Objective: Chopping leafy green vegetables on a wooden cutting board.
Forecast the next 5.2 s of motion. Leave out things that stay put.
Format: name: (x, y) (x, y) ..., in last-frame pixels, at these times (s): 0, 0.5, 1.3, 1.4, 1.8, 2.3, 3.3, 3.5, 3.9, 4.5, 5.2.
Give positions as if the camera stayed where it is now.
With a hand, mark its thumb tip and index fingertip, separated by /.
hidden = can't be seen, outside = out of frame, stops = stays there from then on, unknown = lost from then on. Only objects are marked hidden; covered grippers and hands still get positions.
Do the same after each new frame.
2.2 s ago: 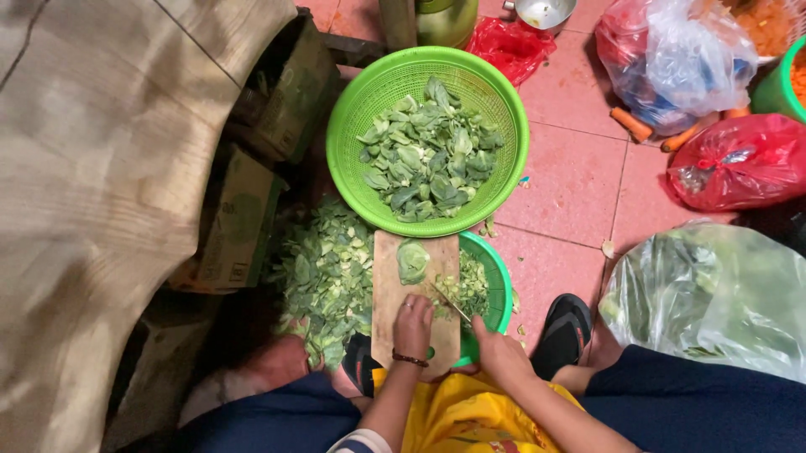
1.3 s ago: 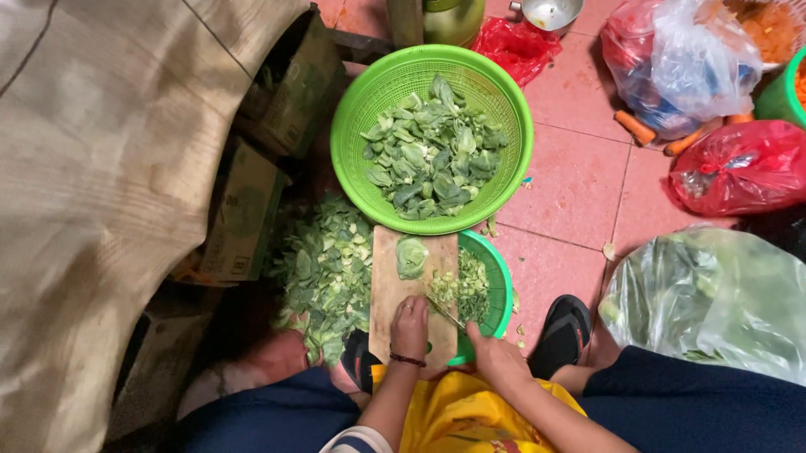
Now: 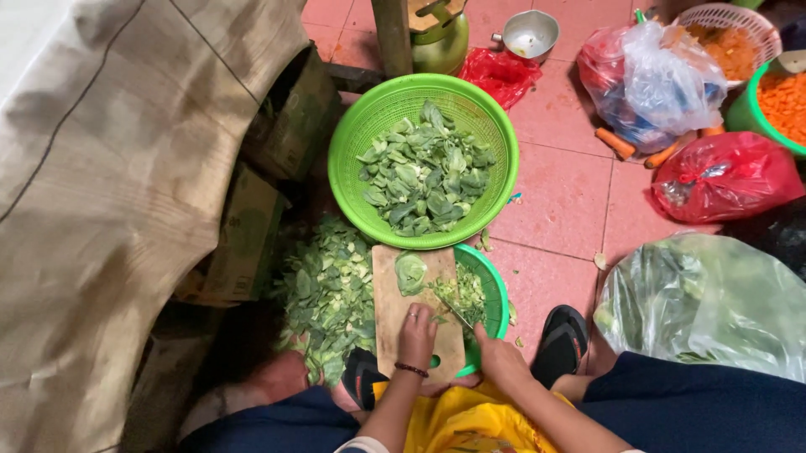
right hand: (476, 354)/(480, 332) (493, 357)/(485, 341) (498, 356)/(489, 339) (492, 356)/(483, 339) (498, 350)/(487, 333) (484, 348)/(477, 334) (491, 349)/(483, 335) (485, 359)/(480, 340) (475, 346)/(472, 329) (460, 369)/(464, 326) (457, 374)/(463, 328)

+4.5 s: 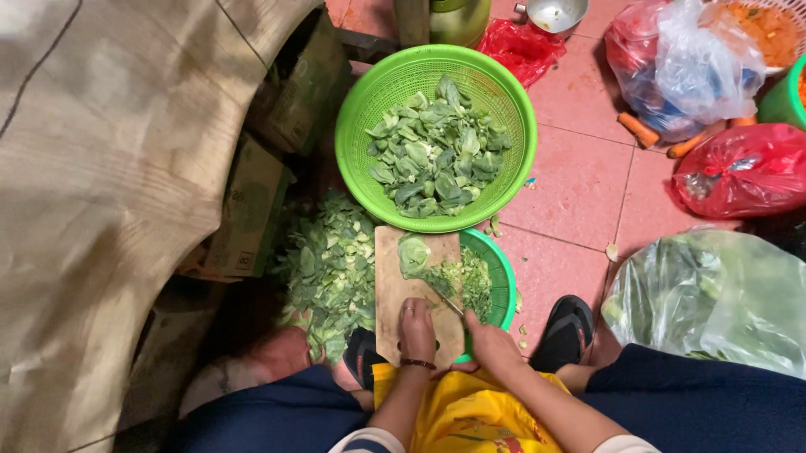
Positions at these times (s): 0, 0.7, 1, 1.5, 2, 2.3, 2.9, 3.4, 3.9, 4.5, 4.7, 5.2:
kitchen knife with red handle: (451, 305) (449, 310) (448, 318) (449, 318) (449, 315) (443, 318) (445, 310) (495, 308) (489, 307) (473, 313) (446, 320) (464, 308)
round pale green leaf bundle: (414, 255) (414, 255) (414, 255) (414, 255) (414, 255) (414, 255) (414, 255) (419, 250) (401, 265) (420, 274) (422, 291) (443, 291)
left hand: (427, 309)/(427, 304) (425, 305)/(423, 303) (421, 304)/(419, 303) (419, 307)/(418, 303) (418, 308)/(420, 303) (418, 303)/(416, 303) (416, 306)/(413, 304) (422, 271)/(422, 245) (401, 271)/(388, 254) (419, 284)/(405, 265) (420, 304)/(408, 284) (443, 300)/(434, 281)
right hand: (461, 361)/(468, 318) (458, 365)/(467, 319) (475, 350)/(470, 328) (468, 354)/(473, 326) (458, 365)/(470, 322) (468, 348)/(465, 327) (465, 355)/(465, 322) (518, 339)/(518, 328) (512, 335)/(512, 325) (498, 342)/(499, 330) (469, 353)/(469, 334) (475, 351)/(482, 325)

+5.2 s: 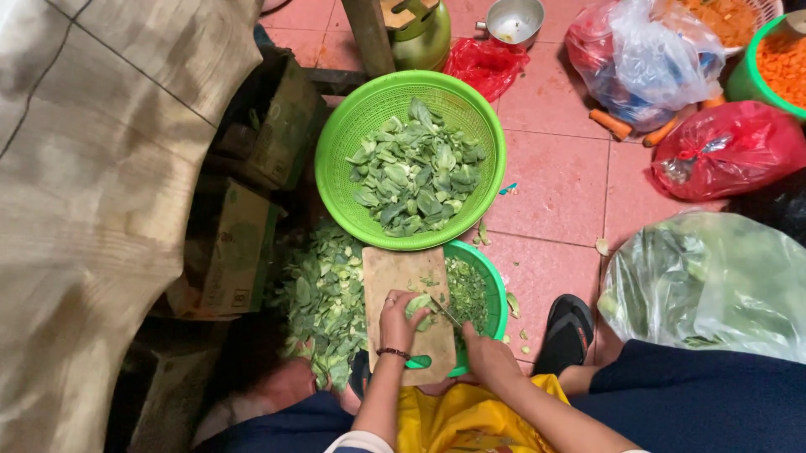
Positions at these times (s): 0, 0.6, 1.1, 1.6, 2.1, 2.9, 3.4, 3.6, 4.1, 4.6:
kitchen knife with red handle: (451, 318) (452, 316) (452, 316) (446, 313) (448, 315) (443, 313) (441, 302) (440, 311) (429, 305) (435, 315)
right hand: (466, 361)/(470, 333) (477, 348)/(474, 338) (478, 345)/(475, 337) (475, 342)/(468, 327) (478, 345)/(470, 329) (475, 342)/(467, 329) (466, 330)/(461, 316) (471, 342)/(467, 326) (460, 331)/(450, 312) (468, 343)/(459, 326)

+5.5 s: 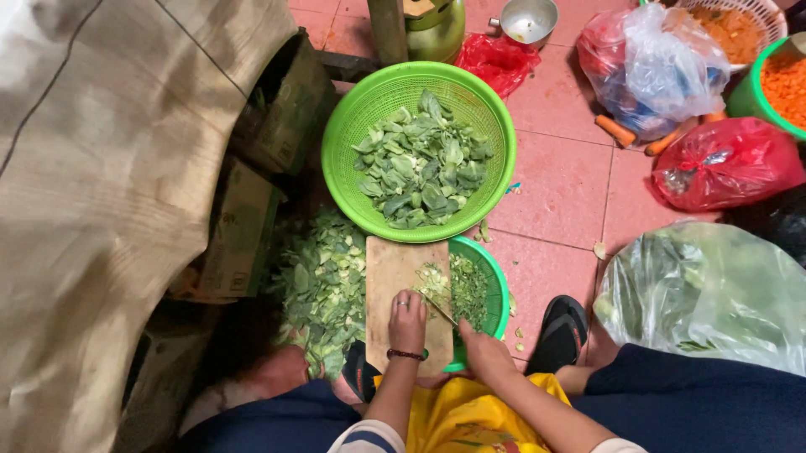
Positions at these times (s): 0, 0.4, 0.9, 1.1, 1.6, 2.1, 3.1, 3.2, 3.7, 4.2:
kitchen knife with red handle: (446, 316) (446, 303) (447, 304) (448, 309) (451, 311) (435, 299) (447, 310) (452, 318) (433, 304) (447, 317)
right hand: (467, 352)/(464, 325) (469, 333)/(465, 317) (470, 340)/(468, 322) (476, 342)/(469, 320) (478, 340)/(472, 323) (467, 330)/(459, 313) (475, 336)/(466, 320) (479, 342)/(472, 327) (464, 331)/(455, 313) (475, 345)/(468, 328)

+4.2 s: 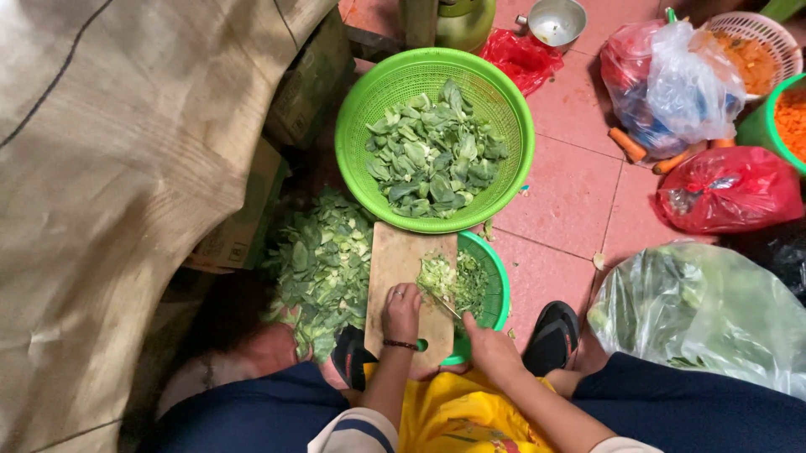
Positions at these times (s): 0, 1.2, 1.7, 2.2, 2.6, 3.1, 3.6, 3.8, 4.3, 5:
kitchen knife with red handle: (451, 310) (435, 307) (426, 302) (441, 320) (436, 319) (427, 305) (435, 333) (455, 319) (489, 302) (460, 294)
wooden cutting board: (411, 298) (411, 298) (411, 298) (411, 298) (411, 298) (411, 298) (423, 303) (409, 323) (386, 329) (385, 321)
pile of shredded greens: (436, 277) (436, 277) (436, 277) (436, 277) (436, 277) (436, 277) (440, 289) (438, 313) (448, 296) (448, 296)
left hand: (419, 295)/(416, 289) (412, 297)/(410, 292) (410, 297)/(408, 295) (410, 300)/(407, 295) (408, 302)/(405, 297) (406, 299)/(402, 300) (391, 315)/(372, 301) (390, 322)/(382, 312) (369, 322)/(361, 311) (364, 326)/(360, 312)
right hand: (476, 340)/(471, 323) (461, 338)/(455, 319) (449, 336)/(447, 315) (464, 351)/(461, 330) (465, 348)/(458, 330) (457, 339)/(450, 323) (465, 356)/(460, 341) (465, 353)/(471, 336) (490, 334)/(499, 323) (477, 312)/(480, 317)

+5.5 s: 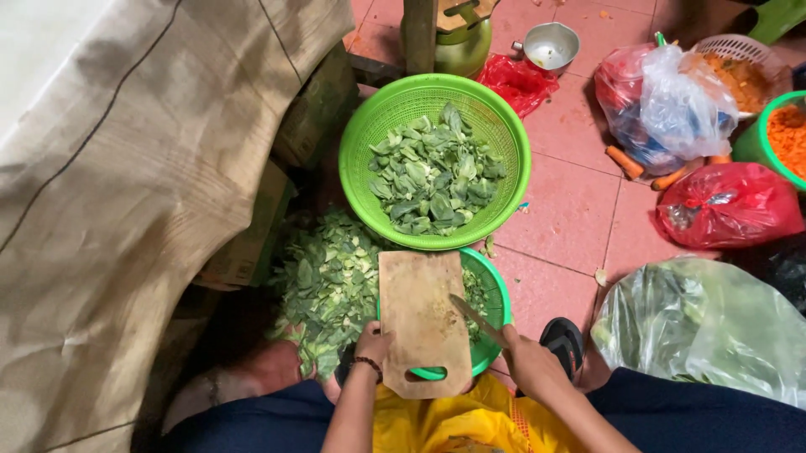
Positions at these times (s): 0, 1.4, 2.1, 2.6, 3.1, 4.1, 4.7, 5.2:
kitchen knife with red handle: (482, 322) hidden hidden (464, 336) (472, 310) (472, 285) (525, 269) (503, 271)
handful of loose green leaves: hidden (420, 189) (420, 177) (411, 185) (452, 289) stops
left hand: (395, 334)/(391, 326) (420, 217)/(417, 196) (418, 189)/(407, 172) (403, 200)/(401, 179) (439, 305)/(417, 269) (395, 309)/(389, 299) (432, 319)/(424, 318) (424, 318)/(422, 312)

